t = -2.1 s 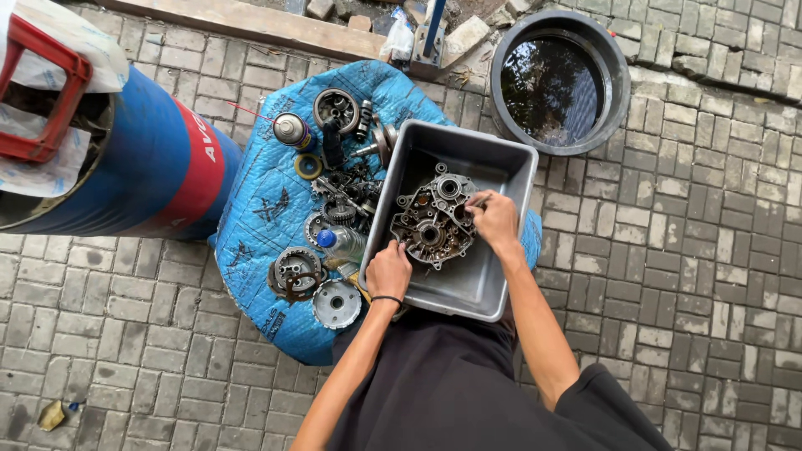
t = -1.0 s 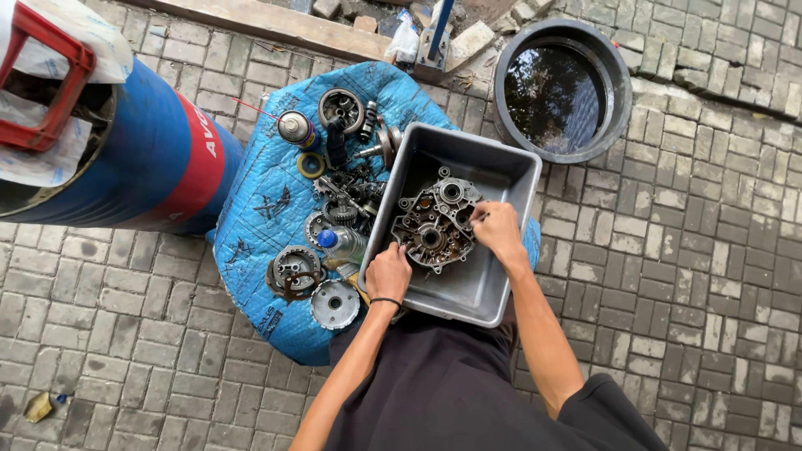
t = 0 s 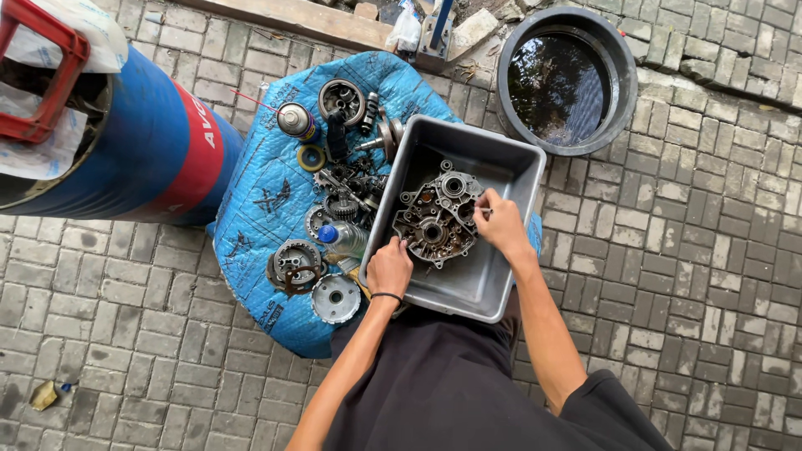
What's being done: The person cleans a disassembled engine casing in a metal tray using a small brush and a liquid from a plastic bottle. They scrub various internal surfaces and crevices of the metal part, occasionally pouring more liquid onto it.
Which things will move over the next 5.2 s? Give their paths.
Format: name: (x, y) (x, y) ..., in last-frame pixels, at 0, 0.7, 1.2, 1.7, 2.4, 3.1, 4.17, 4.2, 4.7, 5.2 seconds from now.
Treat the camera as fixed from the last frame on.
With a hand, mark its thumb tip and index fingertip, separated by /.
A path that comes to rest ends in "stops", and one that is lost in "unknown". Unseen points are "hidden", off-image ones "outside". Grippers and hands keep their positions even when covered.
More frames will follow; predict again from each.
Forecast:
small cleaning brush: (482, 209) (491, 207) (484, 213) (481, 211) (494, 202) (493, 181) (474, 191) (472, 192) (471, 197) (472, 203)
right hand: (474, 211)/(475, 207) (478, 205)/(474, 205) (473, 217)/(471, 218) (469, 212)/(468, 214) (481, 207)/(478, 204) (481, 182)/(476, 185) (463, 190)/(465, 197) (465, 191)/(467, 198) (461, 194)/(461, 200) (463, 199)/(461, 205)

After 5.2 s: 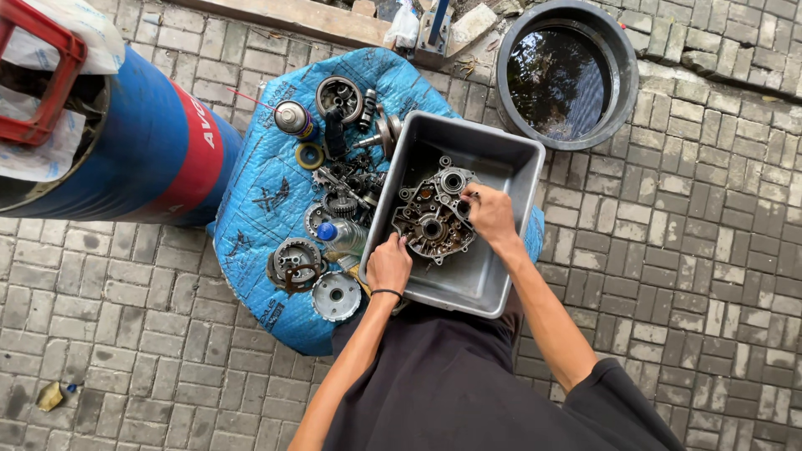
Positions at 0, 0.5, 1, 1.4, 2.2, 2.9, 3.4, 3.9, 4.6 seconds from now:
small cleaning brush: (471, 198) (471, 186) (464, 194) (473, 183) (468, 186) (472, 190) (462, 196) (414, 224) (420, 225)
right hand: (462, 195)/(460, 201) (460, 185)/(459, 189) (454, 191)/(453, 197) (460, 183)/(458, 189) (458, 186)/(457, 194) (459, 187)/(458, 194) (448, 194)/(445, 200) (408, 222)/(398, 225) (411, 225)/(405, 228)

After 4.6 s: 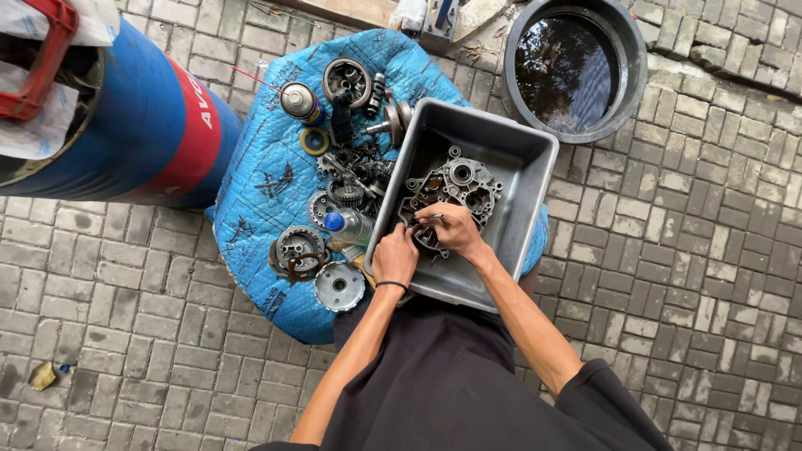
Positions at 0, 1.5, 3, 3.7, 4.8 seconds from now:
small cleaning brush: (430, 218) (423, 208) (413, 224) (432, 214) (415, 221)

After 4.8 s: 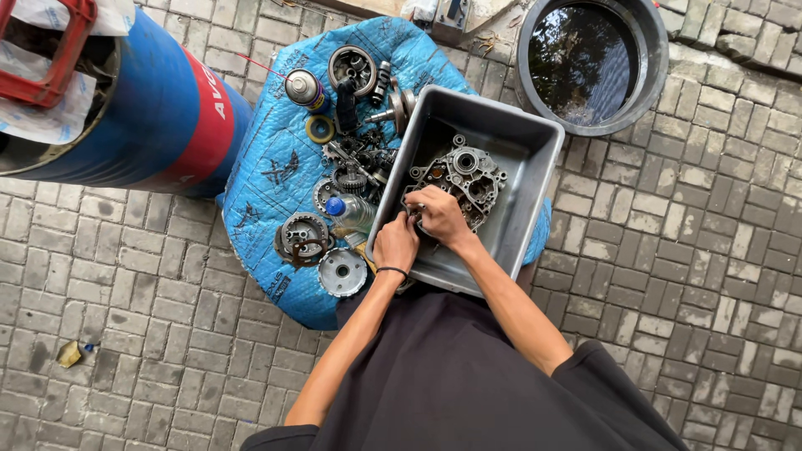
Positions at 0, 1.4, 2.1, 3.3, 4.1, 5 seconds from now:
small cleaning brush: (416, 208) (438, 200) (440, 198) (430, 197) (433, 185) (442, 165)
right hand: (418, 199)/(404, 204) (440, 187)/(437, 192) (430, 194)/(426, 197) (426, 196)/(417, 199) (433, 181)/(419, 184) (434, 162)/(430, 162)

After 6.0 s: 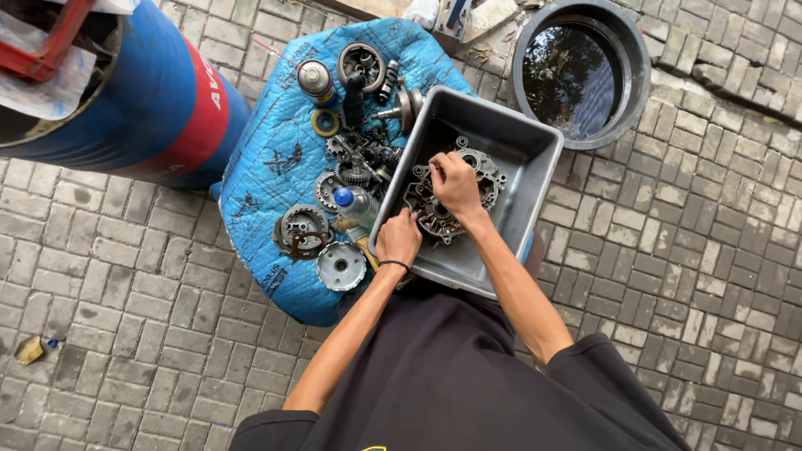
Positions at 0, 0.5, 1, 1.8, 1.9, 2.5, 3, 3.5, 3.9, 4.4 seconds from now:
small cleaning brush: (437, 168) (426, 182) (451, 166) (474, 170) (469, 187) (472, 204) (478, 213) (466, 221) (471, 209) (462, 208)
right hand: (432, 165)/(430, 163) (427, 181)/(420, 182) (448, 163)/(437, 163) (462, 172)/(455, 172) (461, 184)/(452, 185) (462, 201)/(458, 204) (466, 213)/(463, 213) (453, 220)/(452, 223) (458, 211)/(457, 215) (449, 215)/(449, 218)

